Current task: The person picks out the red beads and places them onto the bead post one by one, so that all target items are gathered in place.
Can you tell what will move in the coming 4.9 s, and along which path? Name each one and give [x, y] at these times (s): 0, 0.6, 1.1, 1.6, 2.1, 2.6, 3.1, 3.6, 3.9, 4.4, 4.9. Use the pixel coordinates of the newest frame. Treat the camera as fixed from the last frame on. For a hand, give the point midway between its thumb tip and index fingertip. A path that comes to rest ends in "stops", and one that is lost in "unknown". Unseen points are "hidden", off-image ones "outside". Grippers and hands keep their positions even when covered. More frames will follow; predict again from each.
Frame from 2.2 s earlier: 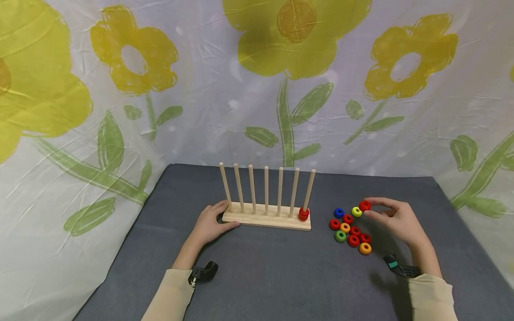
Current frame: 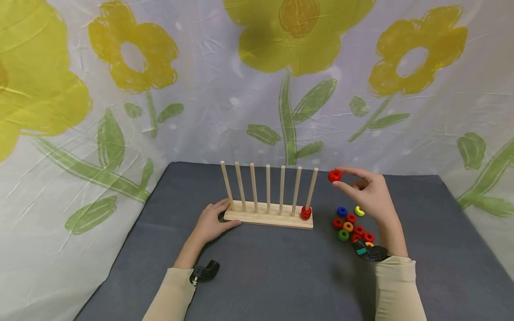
red bead: [334, 176] [330, 171] [327, 165] [321, 165] [318, 167] [316, 169] [316, 172] [315, 173] [315, 173] [315, 173] [308, 207]
right hand: [327, 177] [324, 173] [321, 166] [315, 167] [312, 169] [309, 170] [309, 173] stops

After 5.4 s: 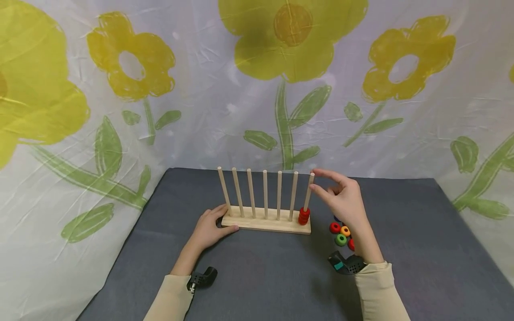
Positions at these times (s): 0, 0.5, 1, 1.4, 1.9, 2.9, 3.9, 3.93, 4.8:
right hand: [304, 179] [303, 179] [312, 181] [335, 188] [362, 195] [361, 215] [360, 229] stops

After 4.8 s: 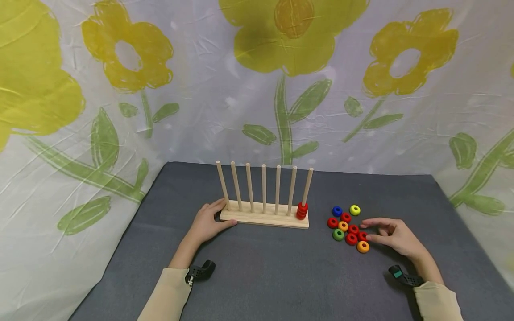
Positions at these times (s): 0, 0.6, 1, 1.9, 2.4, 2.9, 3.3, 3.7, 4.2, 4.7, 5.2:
red bead: [362, 236] [362, 234] [363, 233] [363, 233] [363, 233] [363, 233] [365, 228] [366, 226] [365, 224] [366, 224] [366, 218]

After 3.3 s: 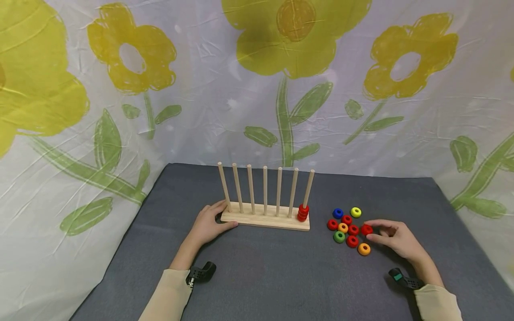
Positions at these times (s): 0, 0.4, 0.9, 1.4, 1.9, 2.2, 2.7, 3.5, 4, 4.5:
red bead: [366, 230] [367, 228] [366, 226] [367, 226] [367, 220] [363, 216] [353, 206] [344, 188] [338, 181] [331, 175]
right hand: [358, 229] [359, 226] [357, 225] [358, 225] [357, 220] [353, 216] [345, 207] [337, 189] [330, 182] [324, 176]

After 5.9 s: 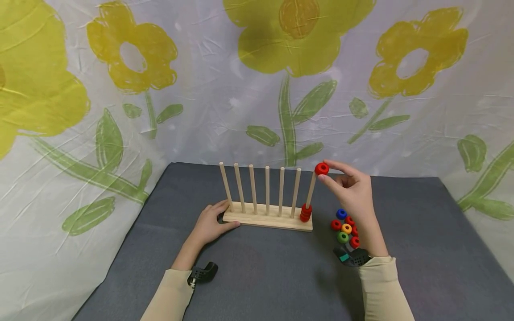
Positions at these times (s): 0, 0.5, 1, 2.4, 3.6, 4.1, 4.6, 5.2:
red bead: [321, 169] [317, 169] [315, 170] [315, 173] [308, 204] stops
right hand: [315, 169] [312, 170] [308, 171] [307, 174] [317, 173] [336, 180] [358, 195] [358, 217]

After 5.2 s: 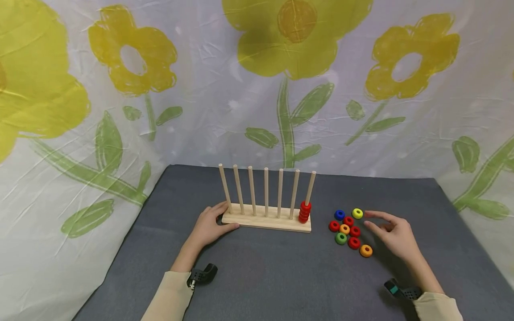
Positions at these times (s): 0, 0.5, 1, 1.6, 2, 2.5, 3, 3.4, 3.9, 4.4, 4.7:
red bead: [355, 232] [355, 232] [355, 232] [355, 231] [356, 230] [357, 228] [358, 226] [361, 222] [356, 215] [336, 204] [325, 198]
right hand: [356, 217] [352, 224] [349, 230] [348, 231] [348, 229] [349, 227] [351, 226] [352, 222] [347, 216] [328, 205] [319, 198]

